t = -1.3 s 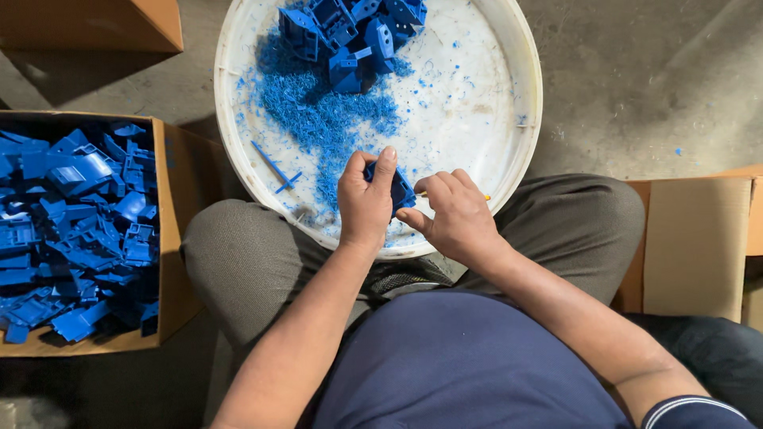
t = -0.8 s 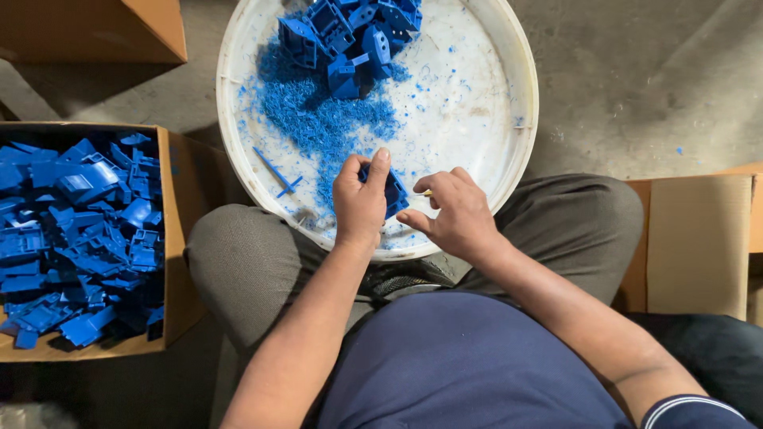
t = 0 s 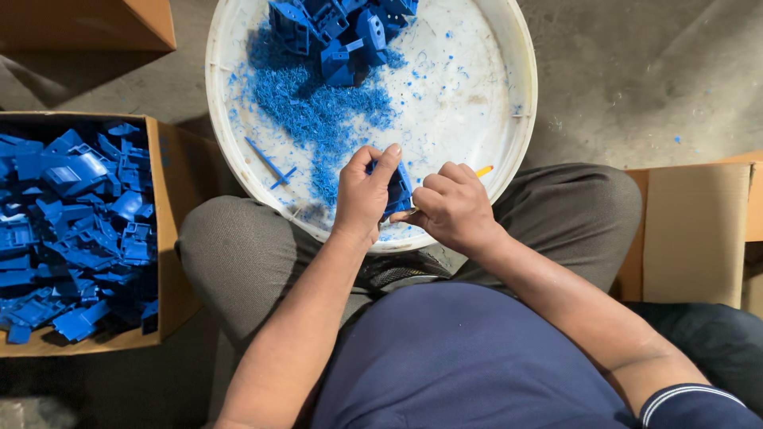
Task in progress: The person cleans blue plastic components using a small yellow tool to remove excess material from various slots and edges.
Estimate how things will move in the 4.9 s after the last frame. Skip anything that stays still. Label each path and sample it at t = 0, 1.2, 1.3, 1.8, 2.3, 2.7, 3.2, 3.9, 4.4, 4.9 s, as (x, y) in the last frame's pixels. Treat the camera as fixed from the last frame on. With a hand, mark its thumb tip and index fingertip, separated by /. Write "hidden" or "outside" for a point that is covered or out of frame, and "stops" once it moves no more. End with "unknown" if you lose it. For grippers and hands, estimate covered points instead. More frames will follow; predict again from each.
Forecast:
small yellow tool: (451, 191) (421, 191) (423, 189) (421, 192) (417, 209) (420, 196) (420, 203) (422, 207) (441, 169) (432, 175)
left hand: (396, 148)/(390, 170) (404, 164)/(407, 157) (404, 163)/(406, 158) (406, 164)/(406, 161) (404, 162)/(401, 159) (405, 163)/(401, 157) (402, 161)/(398, 157) (394, 155)/(390, 156) (386, 149)/(395, 164) (388, 151)/(398, 162)
right hand: (396, 223)/(432, 212) (392, 232)/(423, 194) (393, 232)/(425, 192) (393, 229)/(423, 195) (389, 226)/(425, 214) (388, 225)/(422, 200) (389, 222)/(422, 206) (393, 214)/(427, 210) (410, 198)/(430, 166) (399, 216)/(428, 175)

